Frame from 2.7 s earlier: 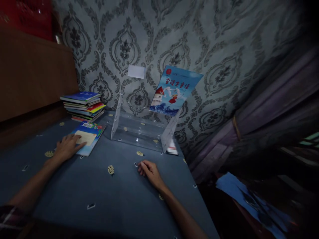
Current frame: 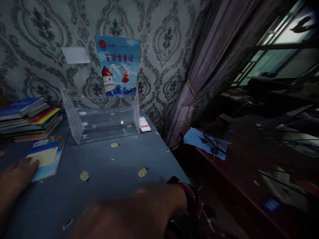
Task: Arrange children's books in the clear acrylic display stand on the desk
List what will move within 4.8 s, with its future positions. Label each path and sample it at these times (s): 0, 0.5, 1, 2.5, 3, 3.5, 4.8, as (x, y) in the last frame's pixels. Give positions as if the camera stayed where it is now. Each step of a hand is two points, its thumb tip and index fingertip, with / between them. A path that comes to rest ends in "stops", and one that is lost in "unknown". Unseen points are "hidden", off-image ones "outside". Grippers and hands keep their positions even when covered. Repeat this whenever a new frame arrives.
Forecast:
blue picture book with red carp cover: (44, 158) (44, 158) (46, 158) (54, 183) (82, 188) (90, 189) (106, 167)

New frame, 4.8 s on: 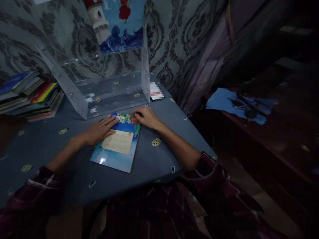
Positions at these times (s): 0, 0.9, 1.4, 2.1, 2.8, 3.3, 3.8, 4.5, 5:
left hand: (113, 129)/(118, 120) (138, 134)/(136, 128) (138, 134)/(136, 126) (138, 134)/(136, 127) (139, 134)/(136, 127) (139, 134)/(136, 127) (139, 134)/(136, 128) (141, 136)/(136, 128) (141, 136)/(135, 128)
right hand: (135, 114)/(130, 115) (146, 120)/(140, 121) (146, 120)/(141, 121) (153, 128)/(145, 130) stops

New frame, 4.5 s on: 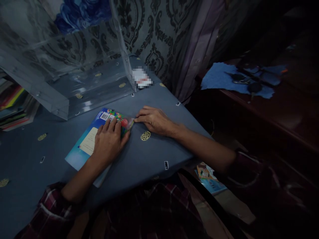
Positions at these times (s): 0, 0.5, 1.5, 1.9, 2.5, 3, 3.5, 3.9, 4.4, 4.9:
blue picture book with red carp cover: (100, 142) (99, 142) (100, 142) (100, 143) (105, 152) (107, 157) (110, 159) (103, 161) (90, 144) (102, 131)
left hand: (127, 131)/(122, 123) (128, 131)/(122, 123) (123, 131)/(131, 122) (118, 132)/(124, 124) (92, 157)/(90, 148) (110, 189)/(107, 166) (107, 190)/(112, 167) (91, 193)/(96, 171) (50, 174)/(57, 160) (73, 112)/(69, 109)
right hand: (140, 119)/(133, 123) (141, 118)/(133, 123) (142, 119)/(131, 123) (141, 124)/(126, 124) (140, 125)/(126, 125) (139, 127)/(125, 126) (137, 130)/(125, 127) (137, 135)/(123, 129) (132, 120)/(128, 118) (128, 138)/(134, 135)

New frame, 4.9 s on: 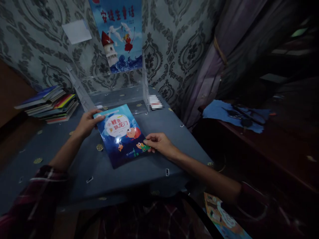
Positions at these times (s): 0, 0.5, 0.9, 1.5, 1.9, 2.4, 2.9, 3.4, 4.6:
left hand: (108, 116)/(103, 115) (115, 122)/(114, 120) (139, 137)/(139, 130) (140, 139)/(140, 130) (140, 139)/(140, 130) (116, 126)/(115, 124) (132, 135)/(136, 132) (136, 150)/(147, 153) (142, 152)/(150, 156)
right hand: (140, 142)/(145, 142) (138, 148)/(145, 145) (137, 148)/(143, 145) (139, 123)/(131, 121) (139, 120)/(132, 117) (138, 121)/(131, 119) (137, 120)/(131, 118) (137, 120)/(131, 118) (133, 126)/(132, 119)

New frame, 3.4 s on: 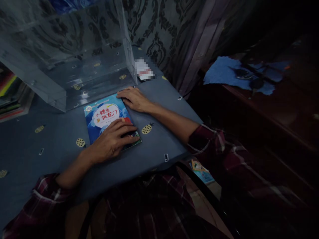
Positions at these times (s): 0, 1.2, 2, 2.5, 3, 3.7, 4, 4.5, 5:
left hand: (126, 139)/(140, 140) (134, 141)/(144, 143) (133, 141)/(145, 143) (127, 132)/(137, 122) (90, 110)/(94, 107) (92, 110)/(98, 108) (92, 111)/(97, 108) (93, 111)/(97, 109) (99, 112)/(97, 108)
right hand: (123, 99)/(115, 98) (119, 108)/(116, 99) (120, 108)/(115, 99) (119, 108)/(116, 100) (120, 108)/(117, 100) (119, 111)/(116, 102) (115, 112)/(113, 102) (116, 111)/(115, 100) (123, 129)/(116, 105)

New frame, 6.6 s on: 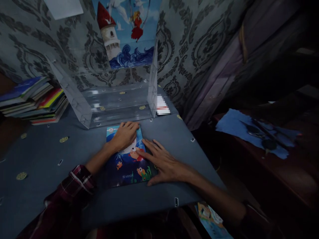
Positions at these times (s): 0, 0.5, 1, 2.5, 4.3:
left hand: (135, 132)/(139, 130) (117, 134)/(122, 130) (111, 138)/(108, 125) (137, 180)/(151, 178) (114, 138)/(117, 138)
right hand: (147, 186)/(135, 150) (138, 170)/(133, 141) (104, 153)/(106, 132) (133, 138)/(129, 127) (142, 155)/(140, 137)

